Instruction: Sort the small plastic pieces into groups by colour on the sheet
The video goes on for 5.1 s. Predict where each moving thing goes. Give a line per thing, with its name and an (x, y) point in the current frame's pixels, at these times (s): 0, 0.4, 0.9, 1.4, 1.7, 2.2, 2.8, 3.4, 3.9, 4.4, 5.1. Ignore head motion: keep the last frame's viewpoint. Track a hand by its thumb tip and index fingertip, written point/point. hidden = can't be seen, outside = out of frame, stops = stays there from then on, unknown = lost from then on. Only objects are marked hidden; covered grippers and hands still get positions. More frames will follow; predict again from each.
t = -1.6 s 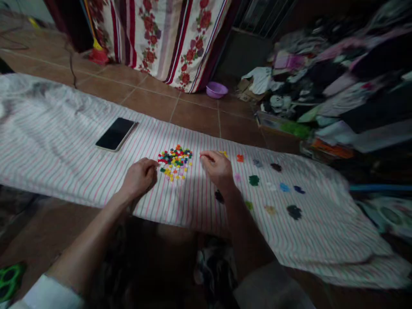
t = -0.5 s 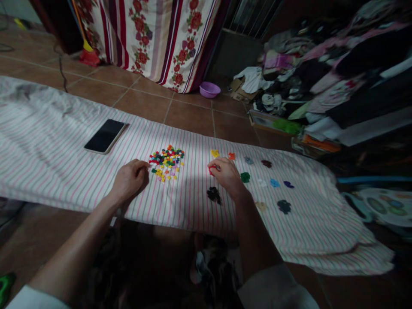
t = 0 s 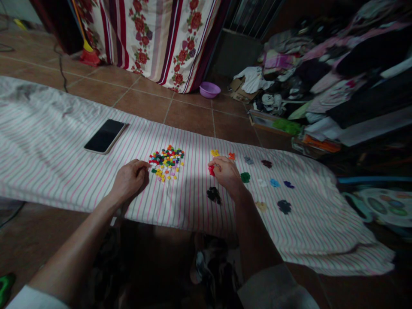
small red plastic piece: hidden hidden hidden hidden hidden (173, 166) (172, 162) (214, 161) (214, 164) (214, 165) hidden
right hand: (217, 167)/(208, 167) (197, 164)/(191, 164) (180, 164)/(172, 162) (178, 162)/(171, 159) (177, 163)/(170, 160) (176, 166)/(172, 166) (177, 164)/(173, 164) (218, 160)/(213, 157) (218, 166)/(211, 164) (220, 167)/(211, 165) (204, 160)/(196, 157)

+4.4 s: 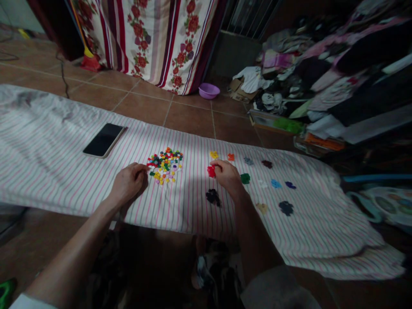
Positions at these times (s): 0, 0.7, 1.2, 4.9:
right hand: (218, 168)/(210, 166) (202, 161)/(194, 159) (163, 166)/(157, 167) (197, 163)/(187, 159)

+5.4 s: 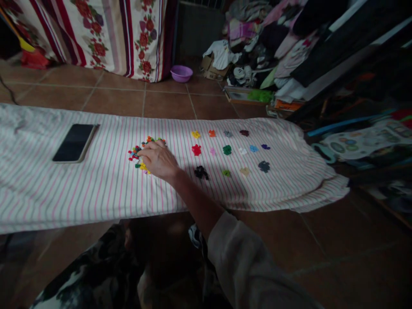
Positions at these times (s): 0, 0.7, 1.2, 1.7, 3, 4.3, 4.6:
small dark brown plastic piece: hidden hidden hidden (140, 153) (207, 137) (235, 135) hidden
right hand: (143, 155)/(137, 159) (140, 154)/(134, 153) (137, 156)/(135, 157) (142, 154)/(139, 154) (206, 137)/(206, 133) (237, 135)/(231, 134) (239, 138)/(230, 133)

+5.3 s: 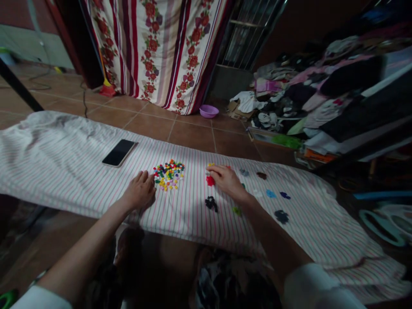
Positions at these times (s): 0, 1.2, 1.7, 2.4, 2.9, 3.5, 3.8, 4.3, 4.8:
small red plastic piece: hidden hidden (157, 172) (199, 191) (237, 208) (224, 182) (212, 179) (211, 180) hidden
right hand: (212, 172)/(204, 171) (159, 173)/(155, 176) (159, 172)/(155, 174) (199, 195)/(199, 191) (237, 212)/(234, 206) (226, 186)/(222, 183) (216, 181)/(210, 179) (215, 181)/(208, 180) (193, 178)/(187, 177)

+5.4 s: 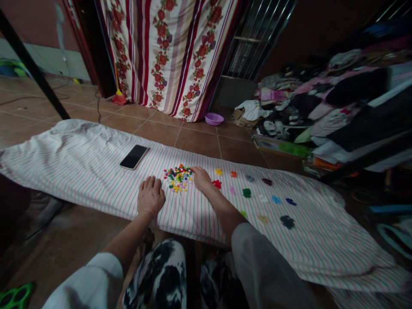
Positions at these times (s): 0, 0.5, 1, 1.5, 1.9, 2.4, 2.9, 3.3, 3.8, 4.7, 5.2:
small orange plastic piece: hidden hidden (191, 172) (196, 170) (220, 172) (236, 176) (234, 176) hidden hidden hidden hidden
small dark grey plastic piece: hidden hidden hidden hidden hidden hidden hidden hidden hidden (191, 170) (229, 179)
right hand: (196, 175)/(188, 169) (193, 177)/(189, 176) (192, 174)/(189, 174) (197, 174)/(193, 171) (223, 174)/(217, 171) (240, 177)/(236, 176) (237, 178)/(233, 177) (216, 170)/(211, 169) (193, 173)/(187, 172) (193, 171)/(189, 171) (231, 182)/(225, 177)

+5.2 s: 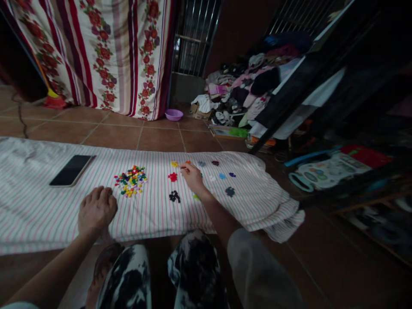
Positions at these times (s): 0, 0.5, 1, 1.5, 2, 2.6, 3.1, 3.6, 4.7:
small dark grey plastic piece: (182, 168) (233, 188) (232, 192) hidden hidden hidden hidden hidden hidden
small dark grey plastic piece: hidden hidden hidden hidden hidden hidden hidden (144, 174) (236, 192)
left hand: (112, 197)/(111, 191) (111, 198)/(111, 192) (111, 198)/(110, 191) (112, 196)/(112, 193) (112, 196)/(112, 194) (111, 196)/(112, 193) (111, 196)/(113, 193) (112, 196)/(113, 193) (120, 200)/(121, 194)
right hand: (184, 171)/(178, 168) (237, 188)/(232, 185) (235, 193)/(230, 190) (237, 192)/(232, 188) (195, 172)/(192, 169) (150, 173)/(147, 171) (146, 175)/(145, 174) (144, 176)/(145, 176) (239, 194)/(235, 191)

